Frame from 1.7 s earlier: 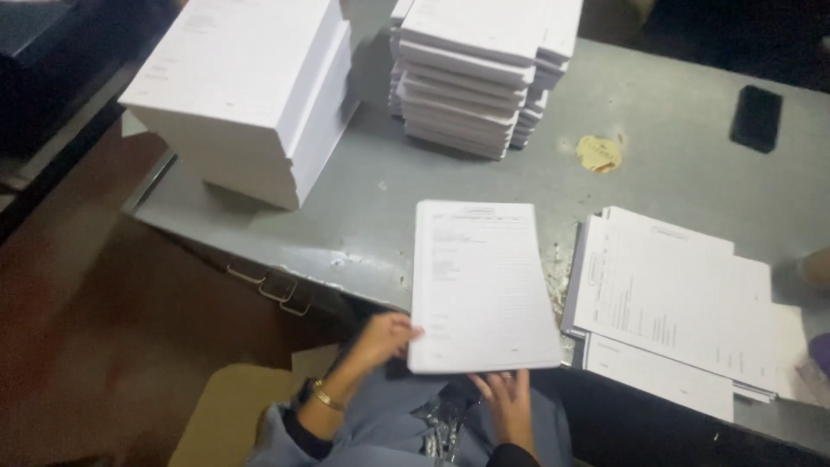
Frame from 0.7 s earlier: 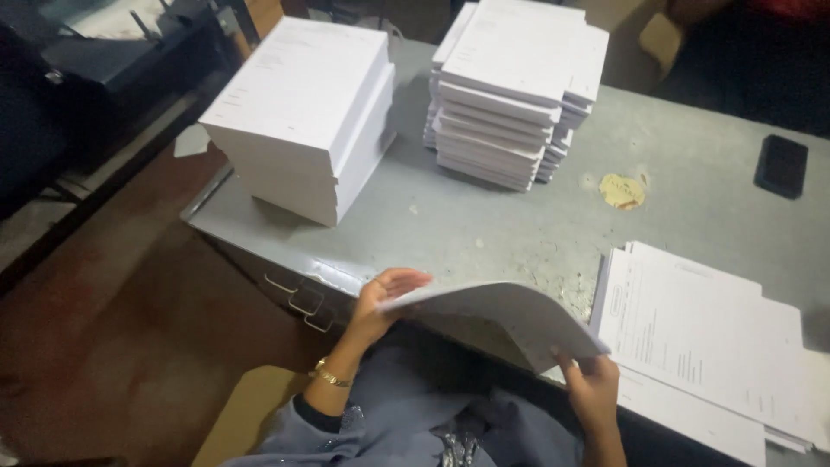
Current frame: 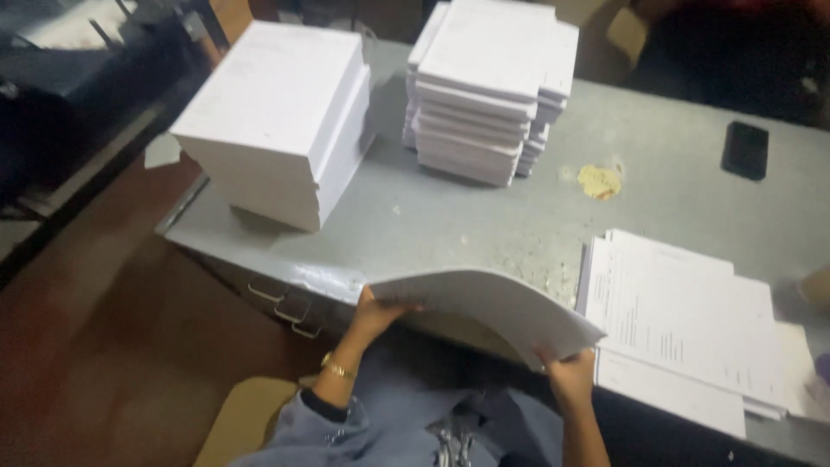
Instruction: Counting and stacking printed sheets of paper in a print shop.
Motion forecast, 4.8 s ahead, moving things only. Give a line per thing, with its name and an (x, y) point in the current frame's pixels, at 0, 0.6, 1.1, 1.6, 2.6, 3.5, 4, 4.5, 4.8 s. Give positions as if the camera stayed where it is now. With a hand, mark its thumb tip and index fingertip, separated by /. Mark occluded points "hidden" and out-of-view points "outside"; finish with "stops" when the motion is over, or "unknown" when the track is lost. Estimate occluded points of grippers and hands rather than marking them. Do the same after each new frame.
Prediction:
sheaf of printed forms: (486, 306) (503, 305) (487, 310) (491, 298) (497, 303) (491, 306) (476, 302) stops
thin batch of printed sheets: (272, 86) (272, 86) (272, 86) (273, 82) (308, 87) (470, 223) (462, 297) stops
left hand: (422, 305)/(408, 284) (425, 302)/(412, 297) (335, 205)/(333, 194) (301, 155)/(292, 137) (253, 122)/(275, 108) (447, 288)/(462, 272) (448, 377)/(462, 361) (452, 386)/(463, 364) (457, 385)/(462, 366)
right hand: (534, 342)/(550, 329) (536, 335)/(557, 319) (517, 361)/(517, 347) (483, 362)/(489, 342) (483, 370)/(470, 356) (447, 361)/(438, 362) (448, 399)/(430, 403) (482, 405)/(463, 399) (479, 410)/(465, 397)

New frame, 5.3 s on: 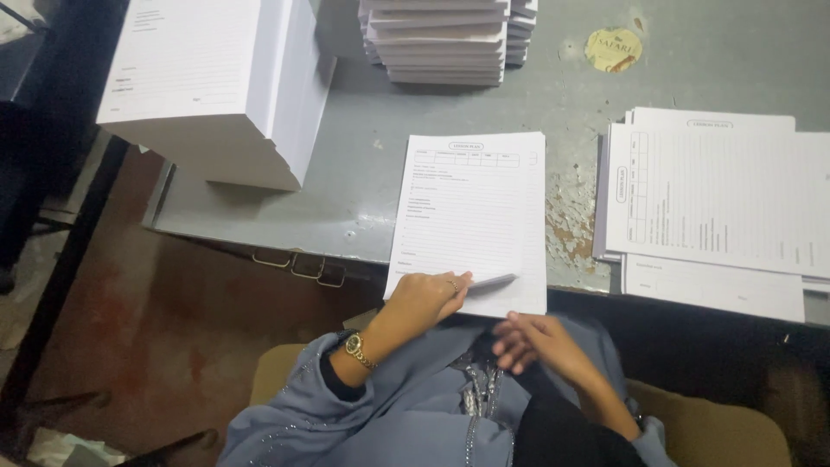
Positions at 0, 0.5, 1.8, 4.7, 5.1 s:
sheaf of printed forms: (473, 223) (470, 223) hidden (501, 254) (503, 286)
thin batch of printed sheets: (459, 215) (454, 218) (425, 178) hidden hidden
left hand: (466, 291)/(465, 284) (478, 293)/(480, 284) (384, 196)/(390, 198) (303, 251)/(334, 282) (422, 296)/(422, 288)
right hand: (510, 315)/(493, 332) (493, 293)/(506, 259) unknown

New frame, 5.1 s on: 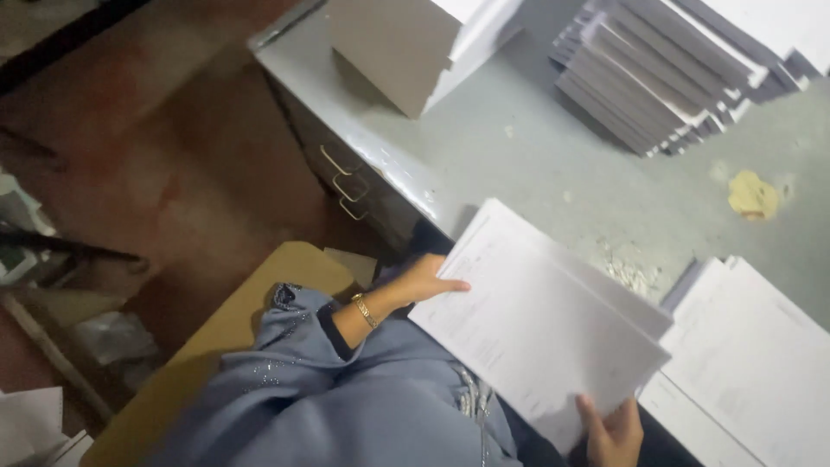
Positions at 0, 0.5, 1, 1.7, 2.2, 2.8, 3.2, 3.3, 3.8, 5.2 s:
sheaf of printed forms: (538, 324) (604, 255) (584, 249) (576, 240) (570, 245) (575, 251) (574, 248) (585, 250) (586, 252) (570, 246)
left hand: (467, 285)/(464, 277) (515, 218)/(495, 209) (529, 217)/(517, 182) (526, 222)/(511, 191) (506, 222)/(534, 150) (523, 207)/(521, 186) (519, 203)/(527, 174) (520, 202)/(528, 179) (518, 204)/(524, 185) (517, 203)/(514, 183)
right hand: (582, 396)/(606, 380) (644, 317)/(671, 309) (611, 300)/(663, 287) (594, 305)/(623, 296) (596, 302)/(636, 293) (607, 295)/(654, 301) (642, 312)/(718, 326) (656, 318)/(738, 338) (657, 317)/(740, 330) (654, 318)/(786, 330)

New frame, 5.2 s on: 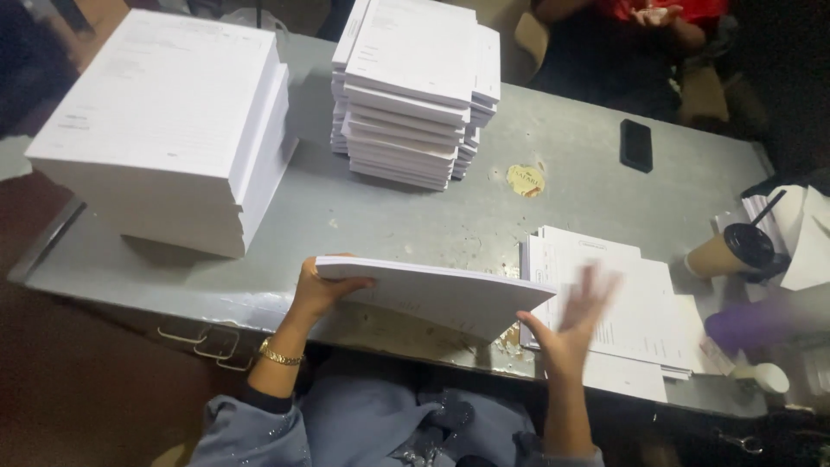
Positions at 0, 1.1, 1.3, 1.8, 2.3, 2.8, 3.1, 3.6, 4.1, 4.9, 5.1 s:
sheaf of printed forms: (431, 292) (436, 289) (443, 312) (432, 297) (424, 328) (410, 352) (419, 350) (423, 345) (430, 350) stops
left hand: (372, 284)/(359, 269) (377, 274)/(360, 276) (372, 292)/(368, 285) (306, 316)/(378, 285) (384, 359)/(386, 349) (360, 368)/(356, 348) (365, 363)/(368, 350) (374, 363)/(370, 354) (377, 366)/(374, 364) (378, 361)/(366, 353) (383, 355)/(364, 349)
right hand: (512, 314)/(583, 271) (475, 321)/(497, 304) (503, 332)/(513, 315) (511, 348)/(516, 332) (492, 375)/(476, 368) (448, 379)/(467, 355) (463, 383)/(465, 369) (467, 384)/(465, 376) (477, 383)/(478, 380) stops

